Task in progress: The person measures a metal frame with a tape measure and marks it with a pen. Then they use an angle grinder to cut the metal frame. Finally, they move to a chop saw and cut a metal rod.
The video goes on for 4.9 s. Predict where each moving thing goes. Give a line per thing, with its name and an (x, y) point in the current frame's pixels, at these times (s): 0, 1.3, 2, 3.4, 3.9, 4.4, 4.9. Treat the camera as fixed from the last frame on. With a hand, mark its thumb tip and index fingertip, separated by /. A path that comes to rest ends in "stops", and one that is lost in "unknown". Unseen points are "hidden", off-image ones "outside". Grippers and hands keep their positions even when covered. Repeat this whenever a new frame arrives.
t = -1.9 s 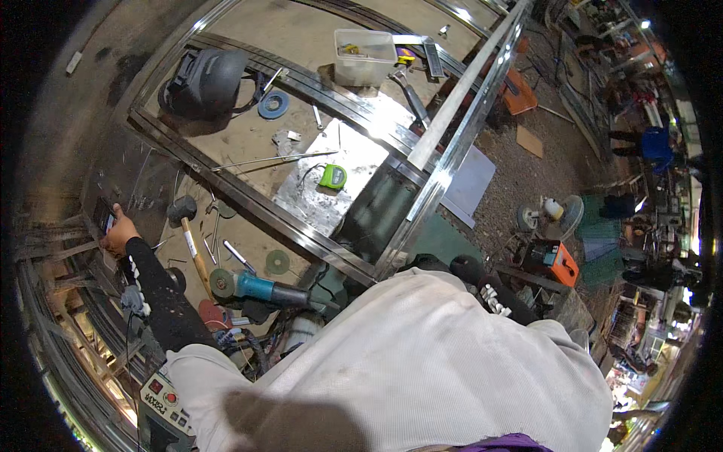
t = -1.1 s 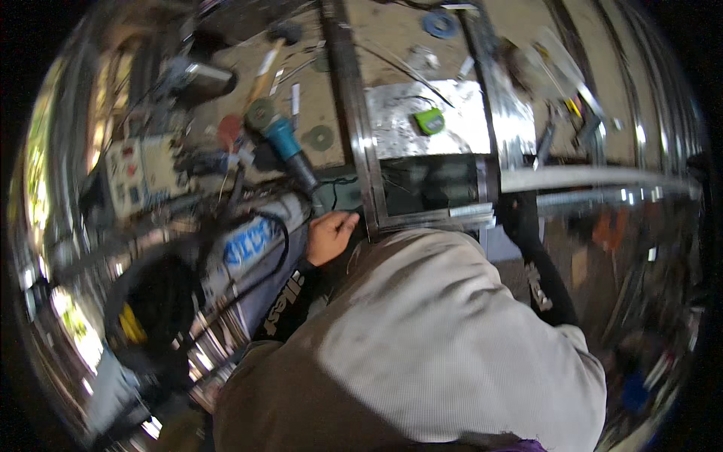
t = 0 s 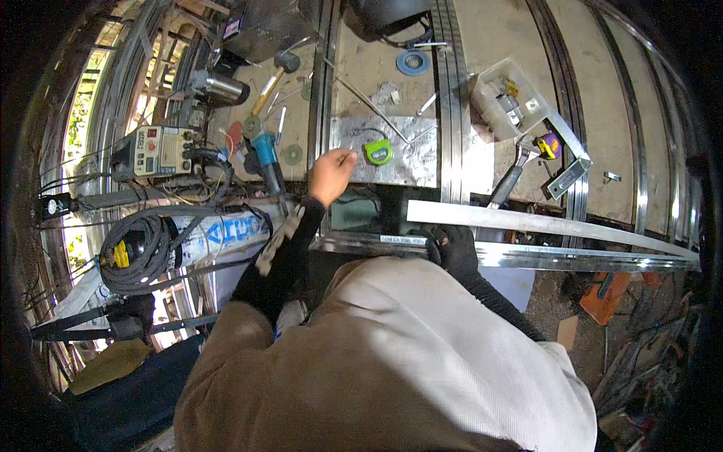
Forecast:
green tape measure: (377, 150) (377, 150) (391, 153) (311, 230) (304, 230) (308, 243) (324, 248)
thin hooked metal rod: (367, 102) (252, 169) (254, 190) (333, 198) (333, 203) hidden hidden
left hand: (352, 157)/(351, 156) (252, 166)/(259, 158) (252, 206)/(256, 196) (322, 219)/(333, 193) (327, 238)/(328, 219) (332, 249)/(333, 236) (333, 242)/(346, 219)
right hand: (433, 244)/(437, 228) (452, 233)/(455, 223) (391, 150)/(398, 134) (332, 216)/(332, 207) (324, 228)/(330, 224) (370, 150)/(373, 150) (386, 155)/(383, 147)

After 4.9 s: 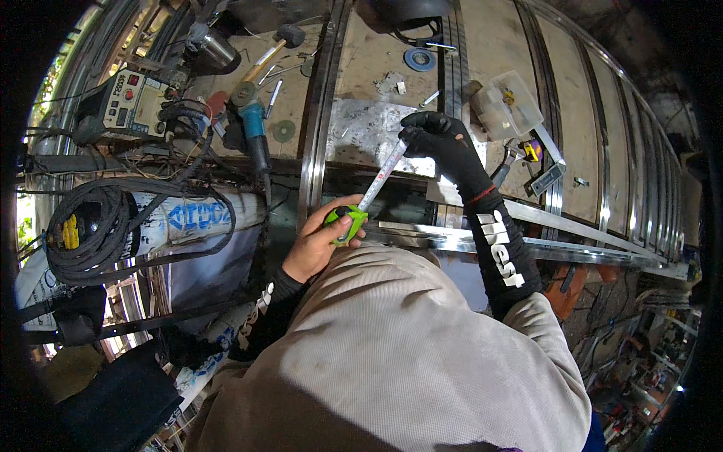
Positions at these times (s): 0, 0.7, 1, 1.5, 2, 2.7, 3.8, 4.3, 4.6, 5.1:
green tape measure: (348, 221) (394, 225) (395, 219) (410, 225) (416, 218) (397, 218) (360, 211) (340, 221) (339, 232) (306, 207)
thin hooked metal rod: hidden hidden hidden hidden hidden (391, 211) (368, 203) (363, 212) (372, 223) (344, 218)
left hand: (347, 219)/(357, 197) (368, 222)/(384, 205) (377, 233)/(390, 204) (391, 242)/(402, 197) (373, 228)/(389, 198) (374, 209)/(375, 193) (348, 189)/(345, 178) (331, 199)/(339, 196) (345, 202)/(351, 207) (315, 195)/(322, 197)
right hand: (413, 133)/(407, 126) (443, 151)/(436, 144) (440, 156)/(434, 151) (444, 159)/(436, 155) (441, 156)/(432, 152) (449, 166)/(431, 146) (417, 143)/(408, 131) (407, 153)/(396, 140) (406, 155)/(397, 139) (340, 188)/(329, 173)

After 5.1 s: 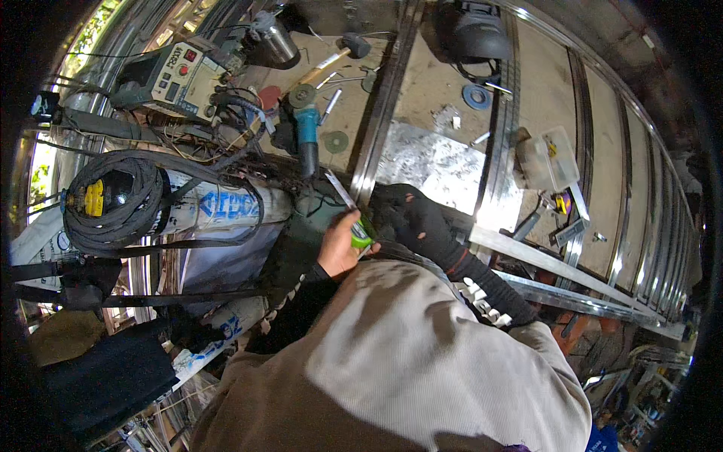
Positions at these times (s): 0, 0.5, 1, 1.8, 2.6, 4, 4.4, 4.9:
green tape measure: (361, 235) (330, 235) (295, 232) (367, 215) (376, 223) (377, 244) (372, 259) (372, 258)
thin hooked metal rod: (384, 240) (358, 230) (319, 223) (389, 214) (401, 218) hidden (395, 233) (398, 229)
marker pen: (331, 105) (336, 98) (360, 101) (448, 174) (443, 175) (449, 164) (455, 167) (454, 172)
left hand: (359, 212)/(366, 215) (327, 227)/(333, 223) (297, 223)/(301, 210) (380, 220)/(380, 214) (390, 216)/(386, 211) (385, 251)/(404, 221) stops
right hand: (392, 217)/(384, 201) (347, 117)/(343, 109) (368, 108)/(367, 100) (434, 187)/(429, 185) (434, 197)/(423, 174) (434, 178)/(428, 172) (440, 183)/(430, 175) (438, 186)/(428, 178)

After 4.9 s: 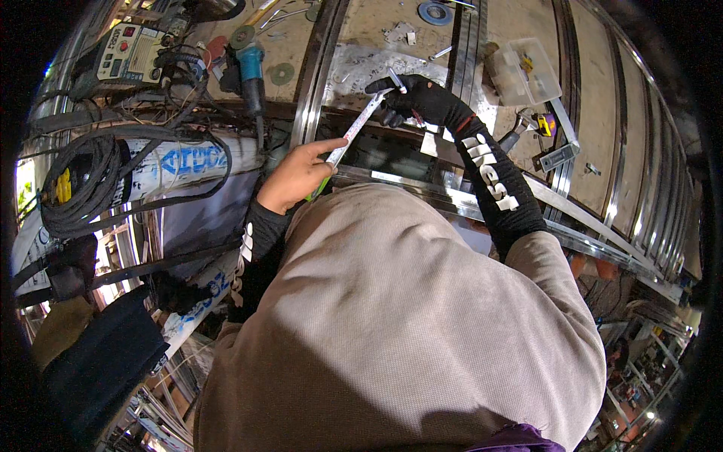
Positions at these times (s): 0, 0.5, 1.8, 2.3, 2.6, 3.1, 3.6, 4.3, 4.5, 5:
green tape measure: (320, 184) (319, 184) (326, 184) (313, 189) (314, 181) (309, 181) (336, 159) (330, 152) (326, 148) (314, 152)
thin hooked metal rod: (345, 150) (345, 156) (343, 165) (337, 166) (337, 165) (330, 162) (346, 144) (335, 142) (331, 141) (323, 149)
marker pen: (398, 81) (398, 86) (413, 84) (407, 81) (408, 81) (401, 73) (390, 45) (344, 67) (328, 69) (321, 83)
left hand: (329, 171)/(346, 145) (328, 170)/(346, 147) (341, 155)/(346, 145) (335, 160)/(338, 157) (332, 152)/(335, 155) (331, 150)/(339, 156) (347, 122)/(352, 125) (330, 120)/(336, 121) (324, 115)/(330, 117) (315, 127)/(319, 129)
right hand: (384, 100)/(375, 95) (387, 100)/(379, 97) (394, 96)/(385, 95) (388, 91)/(378, 89) (386, 91)/(377, 91) (382, 86)/(369, 79) (376, 63)/(366, 59) (336, 86)/(345, 92) (318, 89)/(332, 94) (304, 99)/(312, 105)

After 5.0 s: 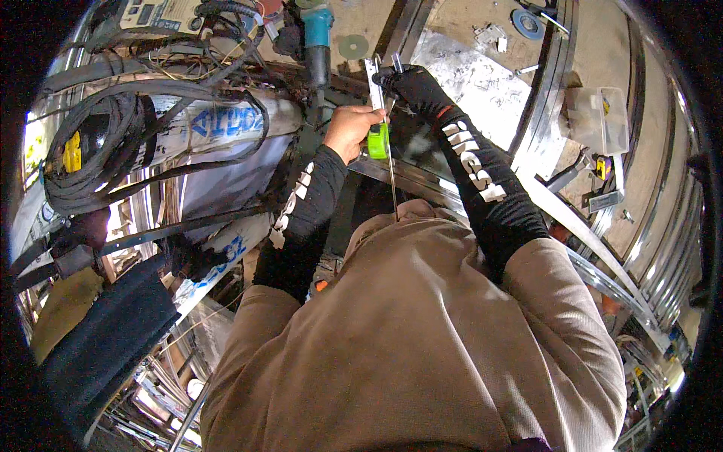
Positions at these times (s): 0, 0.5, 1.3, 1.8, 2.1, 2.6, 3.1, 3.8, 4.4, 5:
thin hooked metal rod: (387, 138) (391, 169) (386, 169) (387, 162) (385, 160) (386, 166) (381, 164) (377, 167) (384, 161) (382, 149)
marker pen: (398, 66) (401, 65) (389, 78) (391, 74) (387, 73) (395, 80) (396, 125) (383, 135) (380, 135) (399, 127)
left hand: (384, 112)/(386, 115) (385, 122)/(386, 124) (378, 118)/(379, 119) (381, 111)/(379, 112) (377, 109)/(374, 106) (379, 115)/(374, 110) stops
right hand: (376, 79)/(382, 87) (383, 78)/(387, 89) (371, 88)/(380, 104) (371, 81)/(377, 98) (369, 80)/(375, 97) (378, 86)/(381, 101) (381, 122)/(377, 123) (359, 153)/(366, 122) (362, 153)/(368, 120) (383, 140)/(382, 140)

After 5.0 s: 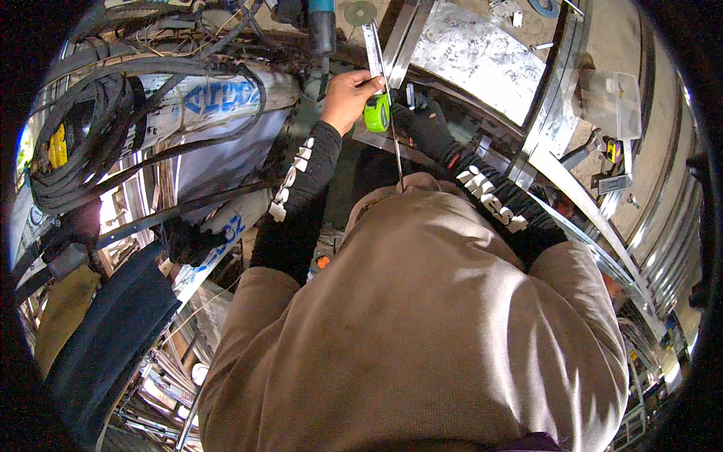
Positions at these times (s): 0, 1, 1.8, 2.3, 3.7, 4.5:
green tape measure: (377, 112) (383, 100) (394, 101) (395, 101) (392, 105) (392, 106)
thin hooked metal rod: (392, 120) (402, 96) (408, 110) (407, 109) (405, 121) (405, 122)
marker pen: (410, 97) (422, 91) (427, 93) (426, 92) (457, 71) (441, 31)
left hand: (382, 81)/(384, 83) (389, 68)/(391, 69) (398, 70)/(399, 71) (397, 67)/(400, 69) (396, 78)/(399, 77) (398, 79)/(401, 78)
right hand: (394, 110)/(392, 110) (405, 102)/(401, 104) (411, 101)/(403, 101) (410, 102)/(403, 105) (466, 51)/(436, 37) (421, 65)/(423, 49)

